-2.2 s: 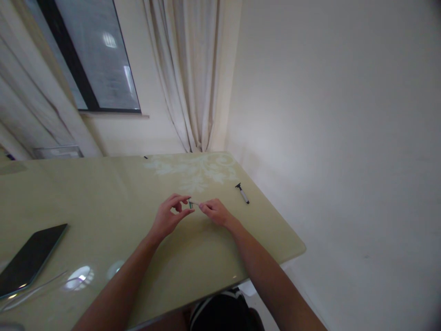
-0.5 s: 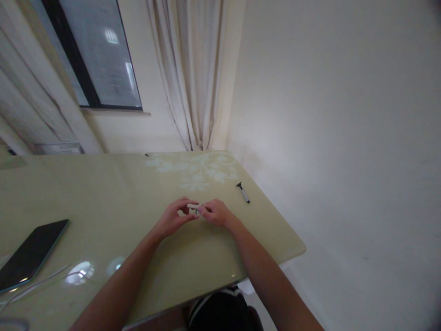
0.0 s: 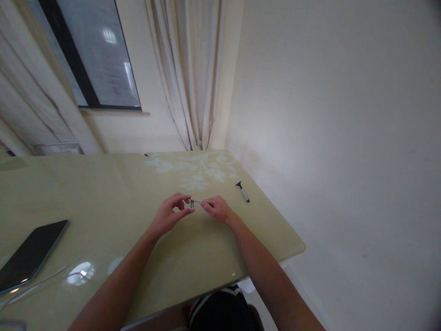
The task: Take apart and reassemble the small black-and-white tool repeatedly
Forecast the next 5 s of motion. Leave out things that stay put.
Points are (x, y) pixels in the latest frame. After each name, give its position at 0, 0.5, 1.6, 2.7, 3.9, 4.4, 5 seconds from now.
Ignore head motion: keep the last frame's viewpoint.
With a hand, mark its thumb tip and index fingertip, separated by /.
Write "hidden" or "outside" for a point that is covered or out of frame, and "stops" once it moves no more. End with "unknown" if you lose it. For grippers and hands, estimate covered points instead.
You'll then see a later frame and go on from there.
green-striped razor cartridge: (192, 204) (192, 206) (191, 202) (194, 203) (192, 202) (185, 198) (191, 201)

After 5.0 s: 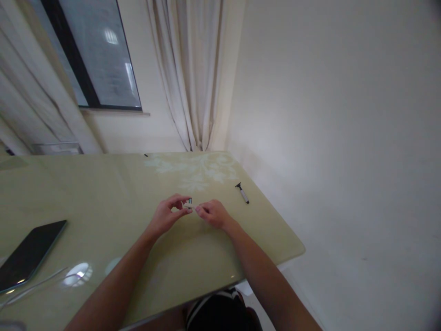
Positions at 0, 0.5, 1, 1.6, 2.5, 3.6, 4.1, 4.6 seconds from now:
green-striped razor cartridge: (190, 202) (186, 200) (189, 205) (191, 204) (191, 209) (191, 207) (198, 212) (227, 193)
thin white cleaning brush: (196, 209) (202, 202) (199, 206) (202, 202) (198, 204) (203, 203) (250, 165) (256, 179)
left hand: (191, 208)/(190, 199) (189, 207)/(189, 197) (191, 209)/(190, 200) (194, 211)/(193, 201) (193, 212)/(192, 202) (194, 212)/(193, 203) (199, 217)/(196, 208) (229, 199)/(227, 192)
right hand: (197, 208)/(207, 217) (200, 205)/(209, 214) (200, 206)/(210, 215) (201, 204)/(210, 214) (200, 206)/(210, 214) (200, 204)/(209, 214) (247, 168)/(242, 179) (252, 182)/(248, 184)

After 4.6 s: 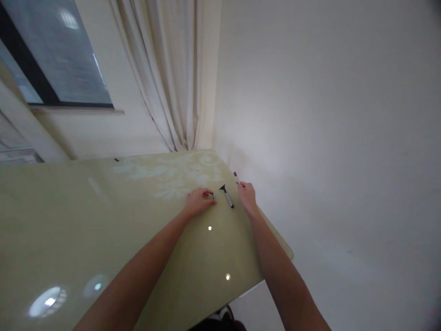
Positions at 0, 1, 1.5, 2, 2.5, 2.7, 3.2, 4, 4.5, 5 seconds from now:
green-striped razor cartridge: (213, 196) (214, 196) (215, 196) (215, 196) (215, 196) (213, 195) (159, 208) (141, 214) stops
thin white cleaning brush: (239, 182) (235, 189) (237, 192) (237, 194) (237, 194) (237, 194) (237, 194) (237, 194) (228, 192) (166, 208)
black-and-silver razor handle: (228, 198) (228, 198) (228, 198) (228, 198) (225, 190) (226, 190) (205, 194) (166, 210) (166, 210) (160, 206)
green-striped razor cartridge: (222, 188) (222, 188) (222, 188) (222, 188) (222, 187) (222, 187) (199, 189) (159, 199) (159, 199) (155, 201)
left hand: (215, 203)/(213, 194) (219, 200)/(212, 194) (217, 199)/(212, 191) (194, 218)/(197, 224) (212, 206)/(209, 192) (216, 200)/(213, 194) (162, 209)/(161, 205) (149, 215)/(148, 210) (155, 211)/(152, 204) (167, 223)/(170, 218)
right hand: (239, 182)/(235, 184) (237, 190)/(239, 189) (238, 191)/(238, 187) (201, 208)/(208, 214) (224, 187)/(225, 191) (226, 190)/(228, 190) (206, 196)/(207, 195) (197, 193)/(199, 190) (236, 194)/(233, 192) (178, 209)/(174, 206)

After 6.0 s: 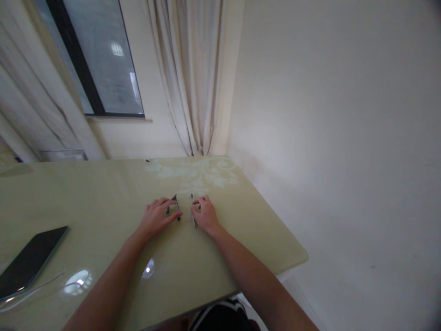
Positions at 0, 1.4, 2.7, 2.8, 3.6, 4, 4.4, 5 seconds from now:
black-and-silver razor handle: (178, 209) (179, 208) (188, 205) stops
green-striped razor cartridge: (174, 197) (178, 196) (181, 203) stops
left hand: (180, 212)/(177, 203) (185, 213)/(176, 221) (185, 208)/(184, 198) (184, 209)/(184, 198) (184, 206)/(184, 195) (184, 206)/(183, 195) (185, 206)/(184, 196) (184, 207)/(187, 199)
right hand: (193, 207)/(192, 204) (196, 203)/(195, 200) (188, 202)/(192, 214) stops

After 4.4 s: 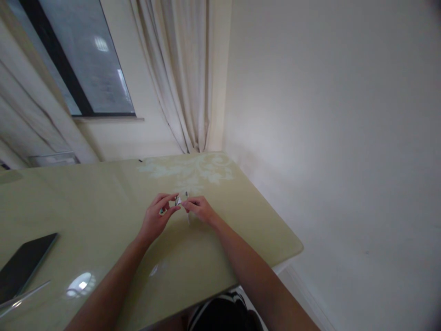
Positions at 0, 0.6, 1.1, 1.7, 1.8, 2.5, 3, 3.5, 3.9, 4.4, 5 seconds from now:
green-striped razor cartridge: (161, 211) (161, 211) (161, 211) (161, 211) (161, 211) (161, 208) (177, 203) (181, 202) (178, 202) (183, 199) (174, 209)
black-and-silver razor handle: (185, 202) (185, 204) (202, 190) (227, 186) (227, 186) (210, 192) (193, 204) (195, 202) (192, 203) (196, 198) (191, 205)
green-striped razor cartridge: (176, 200) (176, 202) (185, 203) (218, 194) stops
left hand: (179, 205)/(179, 195) (178, 206)/(181, 198) (187, 207)/(186, 198) (220, 198)/(217, 191) (219, 201)/(215, 189) (165, 212)/(164, 206) (182, 209)/(176, 192) (186, 209)/(181, 194) (184, 211)/(185, 198) (184, 209)/(182, 195) (183, 205)/(181, 216)
right hand: (182, 203)/(188, 212) (182, 204)/(189, 213) (204, 183)/(199, 197) (230, 175)/(223, 182) (231, 175)/(223, 181) (210, 180)/(204, 190) (182, 201)/(182, 206) (184, 201)/(186, 206) (183, 203)/(185, 209) (186, 202)/(186, 205) (184, 210)/(183, 206)

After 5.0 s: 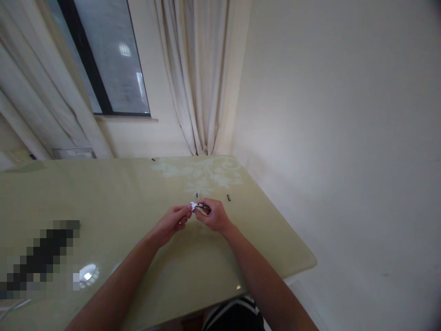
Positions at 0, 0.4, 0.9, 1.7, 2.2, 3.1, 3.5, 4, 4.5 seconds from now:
left hand: (194, 206)/(191, 217) (189, 207)/(190, 197) (189, 210)/(189, 197) (189, 210)/(189, 198) (189, 210)/(188, 198) (190, 210)/(190, 197) (190, 210)/(190, 197) stops
right hand: (195, 211)/(193, 208) (201, 203)/(197, 203) (195, 208)/(191, 206) (194, 209)/(189, 207) (193, 209)/(189, 207) (194, 208)/(191, 207) (194, 208)/(191, 208) (193, 211)/(189, 212) (192, 211)/(192, 217)

